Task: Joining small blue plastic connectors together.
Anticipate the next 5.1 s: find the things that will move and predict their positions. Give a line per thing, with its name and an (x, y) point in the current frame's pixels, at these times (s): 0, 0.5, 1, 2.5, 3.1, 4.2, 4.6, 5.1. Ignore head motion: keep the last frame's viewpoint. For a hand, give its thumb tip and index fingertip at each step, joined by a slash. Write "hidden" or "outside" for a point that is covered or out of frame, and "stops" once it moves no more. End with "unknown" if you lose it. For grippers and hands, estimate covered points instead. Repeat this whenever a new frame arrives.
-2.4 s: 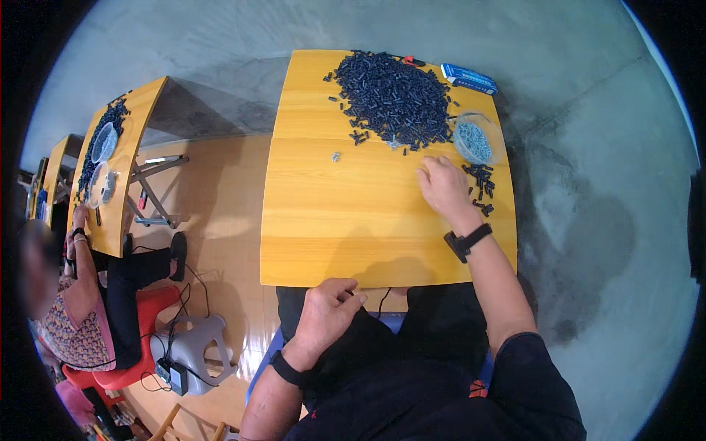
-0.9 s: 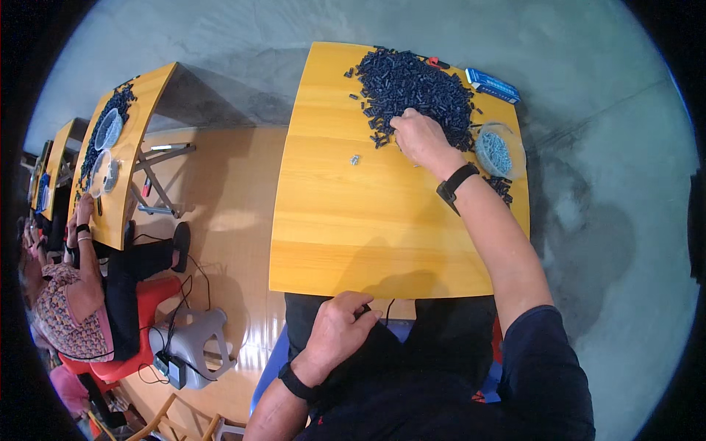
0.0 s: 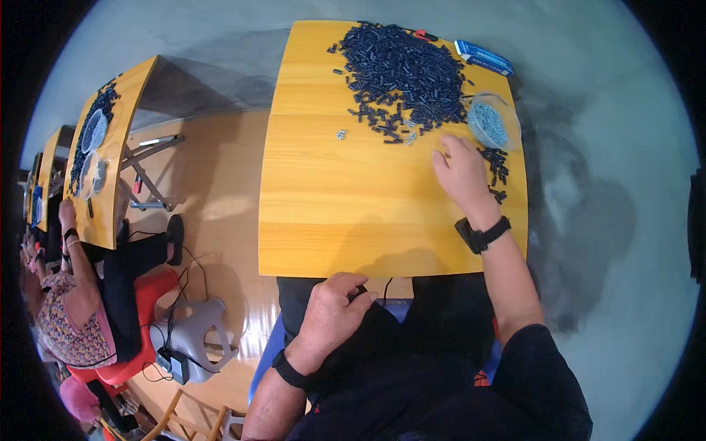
dark blue plastic connector housing: (357, 291) (357, 289) (357, 291) (353, 266) (349, 278) (360, 287) (358, 278) (351, 272)
left hand: (370, 295)/(364, 281) (369, 295)/(363, 280) (371, 294)/(364, 280) (356, 276)/(356, 262) (361, 284)/(354, 272) (365, 293)/(360, 287) (364, 286)/(359, 278) (357, 278)/(354, 271)
right hand: (435, 154)/(442, 145) (426, 157)/(434, 155) (396, 130)/(398, 130) (364, 261)/(359, 262) (361, 271)/(362, 273) (418, 145)/(414, 141) (417, 147)/(418, 145) (425, 151)/(420, 149)

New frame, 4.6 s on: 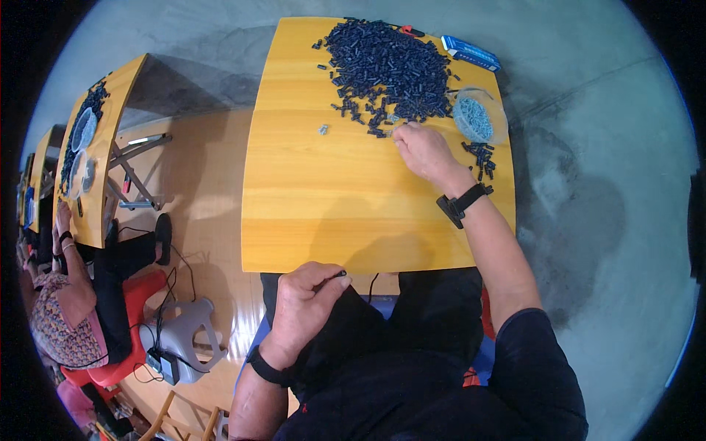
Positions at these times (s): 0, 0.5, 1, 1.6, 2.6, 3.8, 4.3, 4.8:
dark blue plastic connector housing: (340, 273) (333, 268) (333, 264) (331, 259) (345, 266) (353, 274) (344, 267) (345, 264)
tiny silver metal insert: hidden (403, 132) (394, 160) (396, 181) (366, 252) (358, 278) (361, 255) (355, 268)
left hand: (346, 282)/(341, 273) (339, 274)/(335, 267) (339, 272)/(334, 265) (337, 268)/(333, 260) (348, 277)/(347, 263) (357, 283)/(356, 273) (346, 276)/(349, 266) (349, 274)/(351, 264)
right hand: (400, 140)/(402, 139) (408, 145)/(404, 143) (405, 160)/(397, 157) (406, 181)/(396, 180) (375, 250)/(371, 255) (368, 279)/(364, 273) (372, 256)/(366, 259) (363, 268)/(361, 261)

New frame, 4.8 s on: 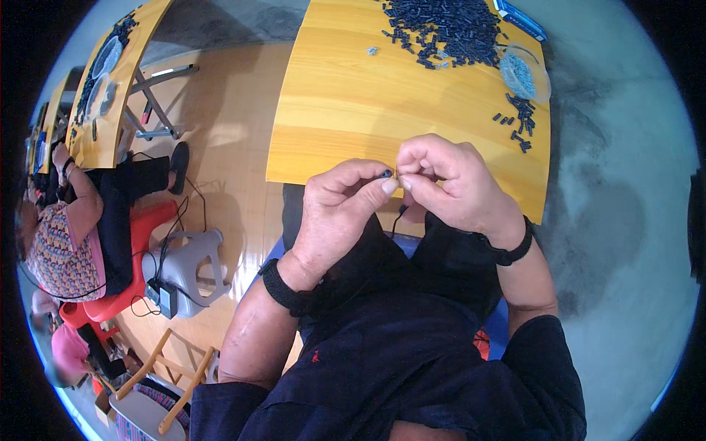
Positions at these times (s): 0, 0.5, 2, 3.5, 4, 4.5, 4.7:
right hand: (407, 178)/(407, 168) (400, 177)/(395, 178) (399, 191)/(395, 179) (398, 176)/(396, 169) (404, 169)/(398, 173) (403, 172)/(396, 171) (402, 175)/(394, 171)

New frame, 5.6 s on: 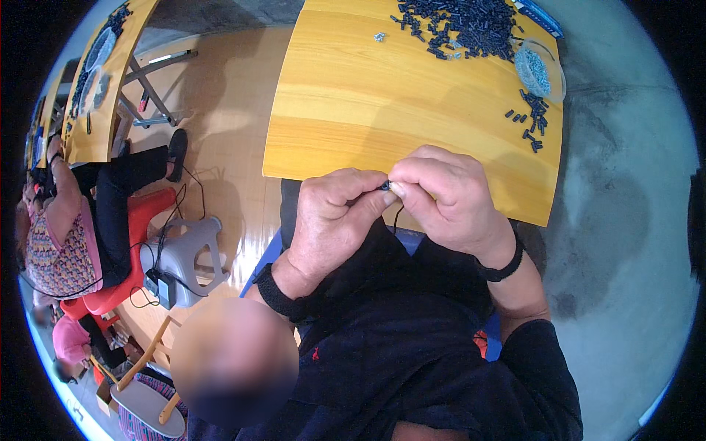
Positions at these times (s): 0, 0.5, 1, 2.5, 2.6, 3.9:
small dark blue plastic connector plug: hidden hidden hidden (466, 58) (466, 58) (426, 176)
right hand: (400, 184)/(399, 181) (398, 189)/(396, 182) (394, 187)/(392, 182) (469, 63)/(468, 61) (471, 63)/(470, 61) (439, 174)/(430, 172)

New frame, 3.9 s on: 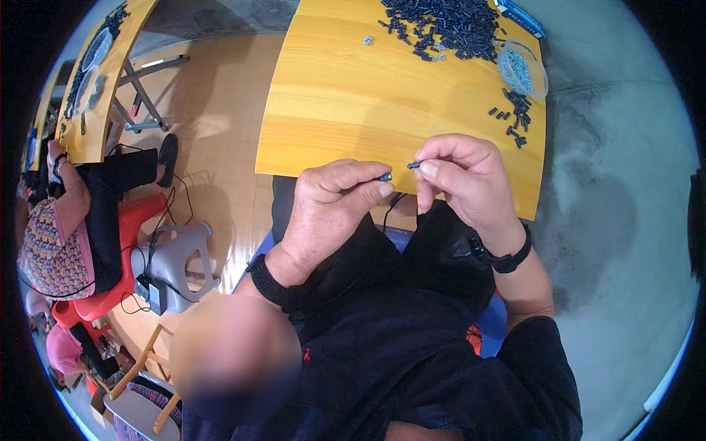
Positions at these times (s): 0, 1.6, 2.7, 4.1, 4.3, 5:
small dark blue plastic connector plug: (414, 165) (397, 178) (383, 169) (384, 168) (384, 167) (388, 172)
right hand: (425, 163)/(417, 162) (407, 174)/(403, 178) (392, 160)/(383, 165) unknown

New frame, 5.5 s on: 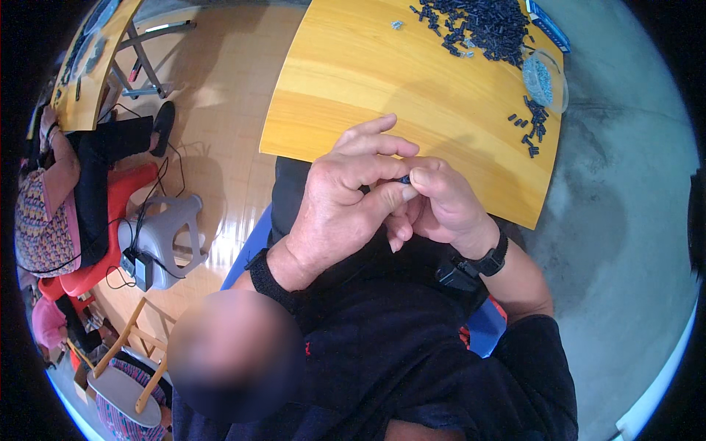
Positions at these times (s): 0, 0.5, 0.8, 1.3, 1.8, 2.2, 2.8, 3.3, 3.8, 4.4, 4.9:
dark blue plastic connector housing: (405, 180) (404, 179) (407, 183) (410, 181) (401, 197) (405, 192) (405, 188) (410, 188) (414, 187) (422, 204) (422, 201)
small dark blue plastic connector plug: (411, 174) (412, 178) (416, 183) (414, 181) hidden hidden hidden hidden (421, 184) (428, 203) (431, 200)
left hand: (407, 192)/(412, 177) (405, 191)/(411, 172) (409, 191)/(419, 170) (409, 191)/(418, 176) (403, 207)/(417, 193) (406, 201)/(421, 186) (408, 201)/(416, 182) (404, 210)/(420, 201) (421, 214)/(428, 183) (423, 213)/(432, 197) (425, 210)/(432, 191)
right hand: (416, 164)/(399, 199) (425, 163)/(386, 191) (431, 171)/(383, 189) (424, 169)/(385, 199) (402, 191)/(376, 214) (402, 189)/(391, 216) (414, 174)/(389, 205) (400, 195)/(403, 231) (426, 171)/(412, 216) (444, 186)/(407, 232) (447, 179)/(408, 225)

